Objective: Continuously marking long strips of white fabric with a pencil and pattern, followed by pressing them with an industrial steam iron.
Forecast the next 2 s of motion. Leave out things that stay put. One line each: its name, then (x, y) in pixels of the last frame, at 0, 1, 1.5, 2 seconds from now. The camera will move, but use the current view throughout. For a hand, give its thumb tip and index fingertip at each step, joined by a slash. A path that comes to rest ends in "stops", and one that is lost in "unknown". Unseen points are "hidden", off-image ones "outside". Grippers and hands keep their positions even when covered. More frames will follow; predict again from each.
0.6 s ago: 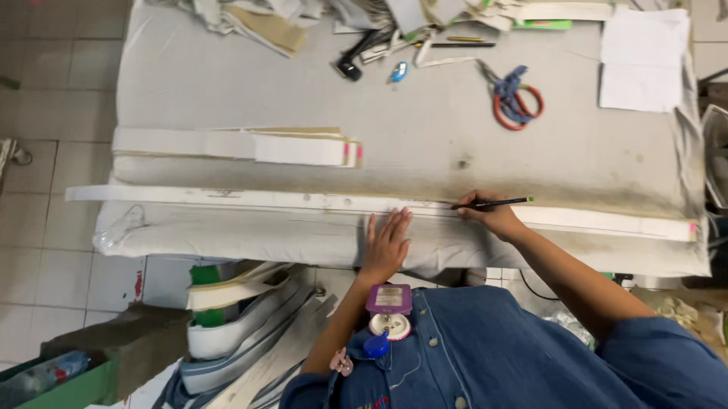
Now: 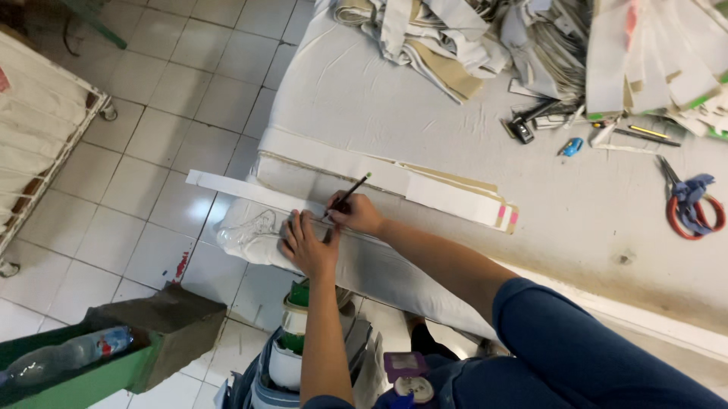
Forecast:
black pencil: (348, 194) (686, 294) (694, 315) outside
long white pattern strip with fabric: (535, 284) (518, 274) (531, 280) (708, 361)
left hand: (338, 236)/(306, 220) (313, 208)/(320, 212) (318, 214)/(321, 218) (543, 339)/(567, 357)
right hand: (330, 219)/(329, 212) (684, 305)/(681, 296) (705, 344)/(709, 333) outside

